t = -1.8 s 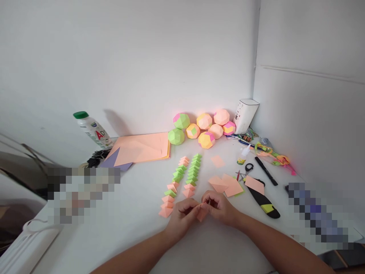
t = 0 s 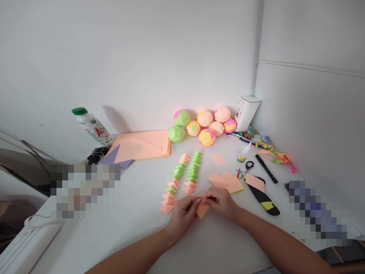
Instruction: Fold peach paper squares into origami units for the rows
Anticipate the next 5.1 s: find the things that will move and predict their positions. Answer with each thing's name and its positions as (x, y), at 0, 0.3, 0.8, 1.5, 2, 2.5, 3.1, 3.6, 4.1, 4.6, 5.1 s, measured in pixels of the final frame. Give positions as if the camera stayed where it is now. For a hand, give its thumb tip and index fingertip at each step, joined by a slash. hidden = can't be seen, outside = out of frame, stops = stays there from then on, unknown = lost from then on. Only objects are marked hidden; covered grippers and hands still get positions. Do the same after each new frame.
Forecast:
small folded peach paper: (202, 209) (202, 208) (202, 211) (203, 213) (202, 213) (203, 211) (203, 210) (205, 205) (198, 195) (199, 199) (200, 202)
left hand: (200, 200)/(205, 202) (200, 200)/(204, 202) (201, 201)/(204, 206) (200, 202)/(188, 213) (200, 202)/(201, 203) (200, 201)/(189, 211) (200, 200)/(198, 208) (201, 201)/(195, 210) (197, 197)/(195, 191) (199, 198)/(194, 192) (200, 202)/(199, 196)
right hand: (203, 200)/(204, 203) (203, 200)/(203, 204) (203, 203)/(207, 206) (204, 206)/(212, 209) (204, 207)/(210, 209) (205, 206)/(211, 209) (203, 203)/(208, 207) (204, 198)/(206, 200) (204, 198)/(205, 202) (204, 199)/(201, 196) (203, 200)/(201, 195)

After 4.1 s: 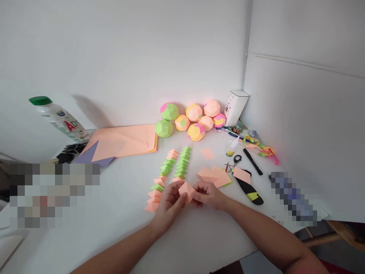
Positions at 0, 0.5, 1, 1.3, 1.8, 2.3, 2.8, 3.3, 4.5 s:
small folded peach paper: (186, 191) (187, 195) (188, 198) (189, 199) (189, 197) (189, 196) (189, 196) (189, 197) (189, 199)
left hand: (185, 193)/(183, 187) (187, 194)/(182, 188) (188, 197)/(187, 192) stops
right hand: (192, 193)/(194, 197) (192, 194)/(189, 192) (191, 195)/(189, 191) (191, 194)/(190, 193) (192, 193)/(190, 191) (192, 194)/(189, 192) (192, 191)/(191, 190) (191, 194)/(190, 193) (191, 196)/(189, 196)

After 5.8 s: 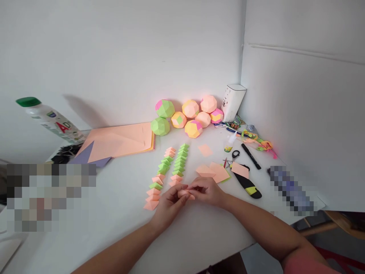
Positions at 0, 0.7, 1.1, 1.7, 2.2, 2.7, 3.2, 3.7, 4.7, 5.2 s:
left hand: (187, 195)/(188, 189) (187, 192)/(190, 194) (187, 193)/(190, 197) (187, 194)/(187, 200) (187, 193)/(185, 200) (187, 192)/(187, 196) (188, 192)/(189, 195) (188, 192)/(192, 192) (187, 192)/(192, 197) (186, 193)/(189, 193)
right hand: (189, 192)/(187, 192) (189, 193)/(187, 193) (189, 193)/(188, 193) (189, 195)/(191, 198) (189, 195)/(193, 197) (190, 193)/(193, 195) (190, 191)/(192, 193) (190, 188)/(190, 192) (190, 190)/(190, 194) (189, 190)/(193, 190)

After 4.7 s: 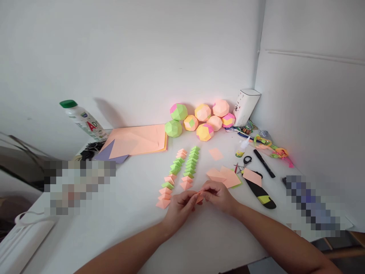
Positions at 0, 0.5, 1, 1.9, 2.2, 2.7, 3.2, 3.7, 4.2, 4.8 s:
left hand: (198, 195)/(202, 200) (196, 195)/(200, 196) (196, 196)/(199, 195) (195, 198)/(198, 188) (198, 196)/(200, 203) (199, 195)/(197, 204) (196, 193)/(193, 205) (196, 196)/(196, 202) (197, 200)/(195, 205) (195, 191)/(198, 201)
right hand: (201, 193)/(200, 197) (200, 193)/(203, 194) (201, 192)/(203, 194) (200, 194)/(200, 196) (201, 195)/(201, 198) (201, 194)/(204, 198) (202, 193)/(205, 197) (204, 193)/(207, 197) (201, 198)/(205, 202) (205, 194)/(199, 196)

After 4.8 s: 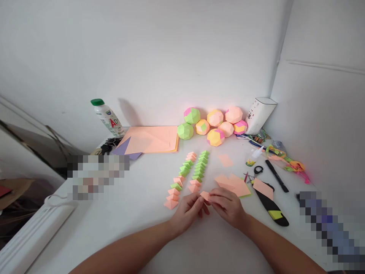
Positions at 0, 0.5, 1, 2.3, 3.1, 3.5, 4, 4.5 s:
left hand: (204, 196)/(206, 208) (201, 192)/(200, 205) (203, 193)/(203, 205) (205, 195)/(203, 203) (208, 205)/(210, 194) (211, 204)/(213, 195) (211, 203)/(211, 201) (208, 200)/(202, 209)
right hand: (214, 201)/(208, 202) (209, 209)/(205, 199) (213, 198)/(210, 201) (212, 206)/(205, 208) (208, 200)/(210, 202) (208, 199)/(211, 202) (208, 199)/(211, 204) (207, 204)/(212, 206)

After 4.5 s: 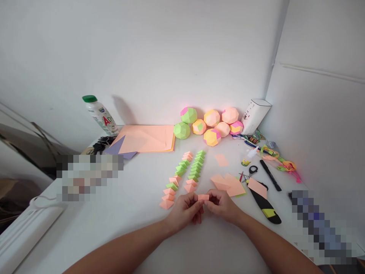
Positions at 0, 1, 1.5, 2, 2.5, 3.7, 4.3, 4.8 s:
left hand: (204, 200)/(198, 209) (199, 191)/(199, 204) (202, 197)/(204, 198) (203, 201)/(206, 193) (204, 204)/(207, 196) (203, 197)/(205, 200) (203, 203)/(206, 192) (204, 204)/(206, 193)
right hand: (203, 204)/(208, 205) (208, 197)/(206, 199) (207, 199)/(204, 201) (204, 200)/(207, 193) (207, 206)/(204, 196) (207, 202)/(202, 206) (204, 202)/(207, 202) (205, 203)/(210, 197)

